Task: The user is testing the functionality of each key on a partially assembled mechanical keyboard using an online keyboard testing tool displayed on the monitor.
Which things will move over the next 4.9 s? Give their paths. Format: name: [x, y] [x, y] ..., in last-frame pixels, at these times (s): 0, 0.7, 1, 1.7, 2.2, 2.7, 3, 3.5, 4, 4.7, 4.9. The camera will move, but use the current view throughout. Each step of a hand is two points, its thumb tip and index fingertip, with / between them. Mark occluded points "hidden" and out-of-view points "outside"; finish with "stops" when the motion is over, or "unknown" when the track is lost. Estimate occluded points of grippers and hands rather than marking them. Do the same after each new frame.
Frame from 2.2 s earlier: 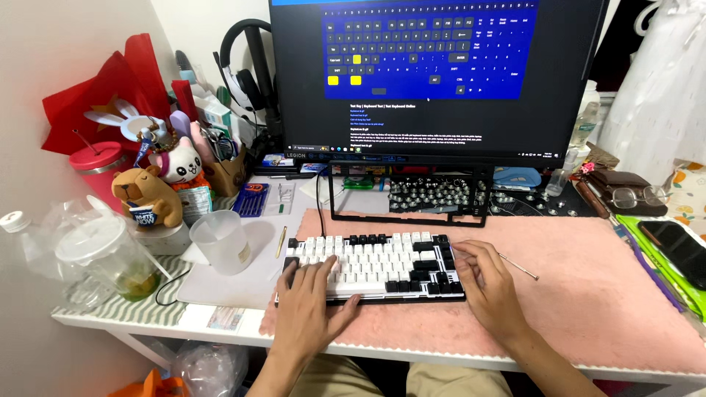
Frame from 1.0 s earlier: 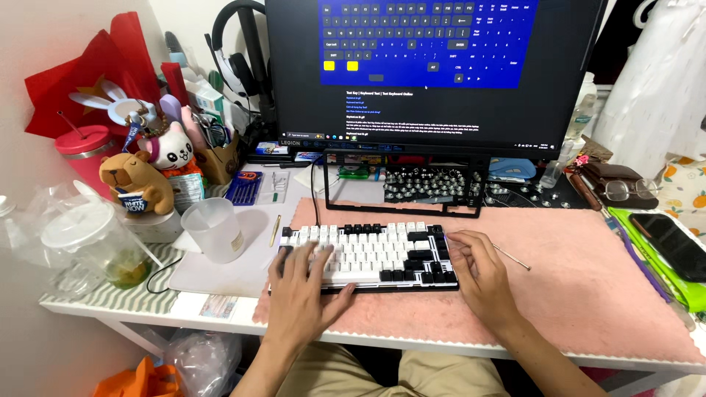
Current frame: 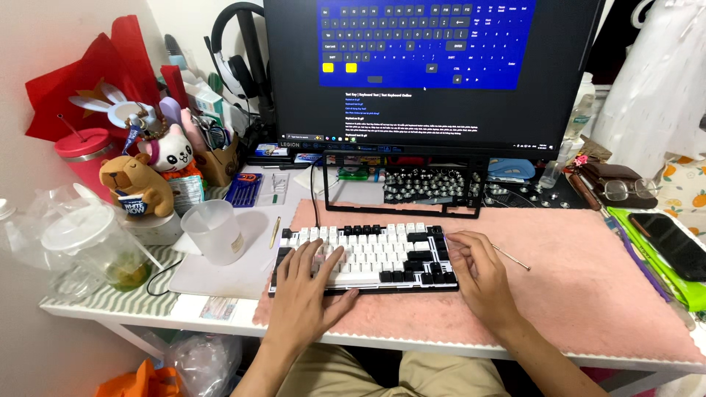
left hand: [356, 289]/[341, 250] [354, 293]/[339, 259] [336, 279]/[327, 263] [325, 279]/[315, 266] stops
right hand: [453, 253]/[448, 237] [375, 289]/[377, 258] [333, 294]/[348, 261] [342, 291]/[350, 265] [347, 295]/[345, 257] [347, 295]/[348, 264] [353, 295]/[357, 267] [350, 302]/[355, 263] [356, 288]/[368, 248] [353, 292]/[368, 257] [363, 284]/[378, 251]

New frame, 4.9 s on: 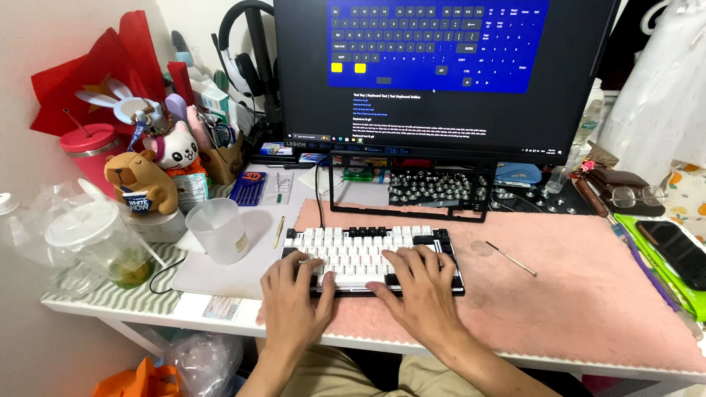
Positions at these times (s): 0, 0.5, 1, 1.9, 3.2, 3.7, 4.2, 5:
right hand: [371, 286]/[385, 253] [372, 282]/[387, 252] [381, 281]/[397, 249] [392, 290]/[410, 251] [389, 292]/[405, 252] stops

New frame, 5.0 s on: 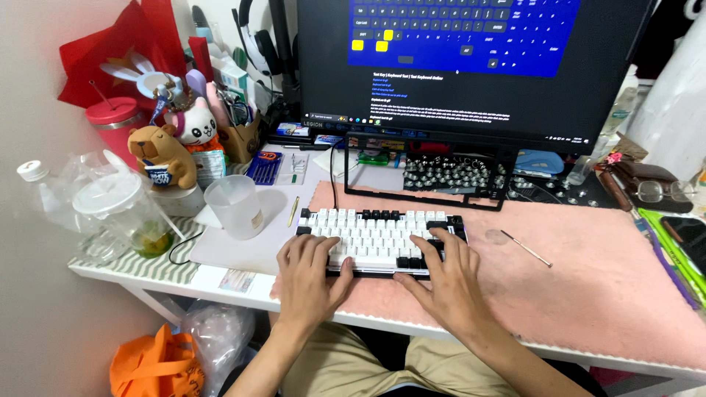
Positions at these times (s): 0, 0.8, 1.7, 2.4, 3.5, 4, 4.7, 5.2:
left hand: [349, 260]/[337, 242] [352, 262]/[340, 251] [359, 267]/[347, 232] [360, 268]/[351, 246] [364, 273]/[362, 251] [359, 268]/[356, 249] [357, 266]/[353, 245] [356, 265]/[354, 241]
right hand: [399, 275]/[415, 238] [399, 275]/[415, 238] [399, 275]/[415, 239] [399, 275]/[415, 238] [399, 276]/[414, 239] [364, 276]/[372, 251] [371, 276]/[382, 236] [372, 280]/[382, 249]

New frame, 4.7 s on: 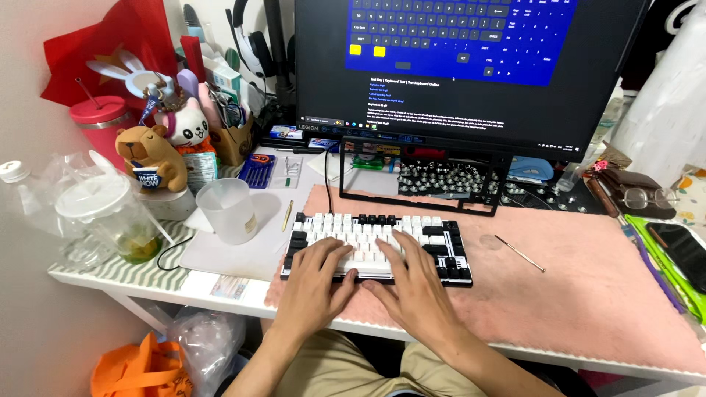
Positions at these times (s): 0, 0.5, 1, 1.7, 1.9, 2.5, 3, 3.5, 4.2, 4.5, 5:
left hand: [354, 272]/[350, 251] [353, 271]/[350, 247] [354, 265]/[343, 249] [353, 264]/[343, 248] [353, 264]/[343, 248] [348, 265]/[342, 252] [348, 265]/[342, 251] [348, 264]/[342, 252] [347, 264]/[342, 252] [347, 264]/[342, 252] [341, 263]/[333, 249]
right hand: [368, 283]/[379, 241] [369, 287]/[378, 255] [406, 280]/[414, 256] [392, 285]/[407, 256] [393, 285]/[406, 255] [385, 291]/[396, 254] [393, 288]/[402, 264] [394, 286]/[402, 263] [397, 284]/[409, 258] [400, 284]/[410, 262] [405, 284]/[412, 273]

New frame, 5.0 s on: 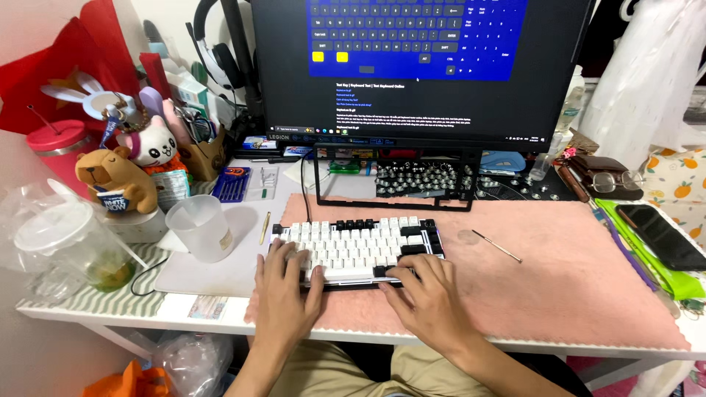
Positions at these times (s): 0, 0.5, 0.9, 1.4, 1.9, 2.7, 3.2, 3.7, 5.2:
left hand: [318, 272]/[309, 259] [300, 277]/[308, 259] [295, 277]/[305, 250] [318, 272]/[312, 253] stops
right hand: [382, 287]/[388, 276] [418, 294]/[423, 276] [419, 300]/[422, 279] [420, 300]/[422, 278] [419, 299]/[422, 278] [397, 296]/[411, 252] [377, 307]/[378, 268] [377, 316]/[388, 272] [417, 300]/[422, 270]

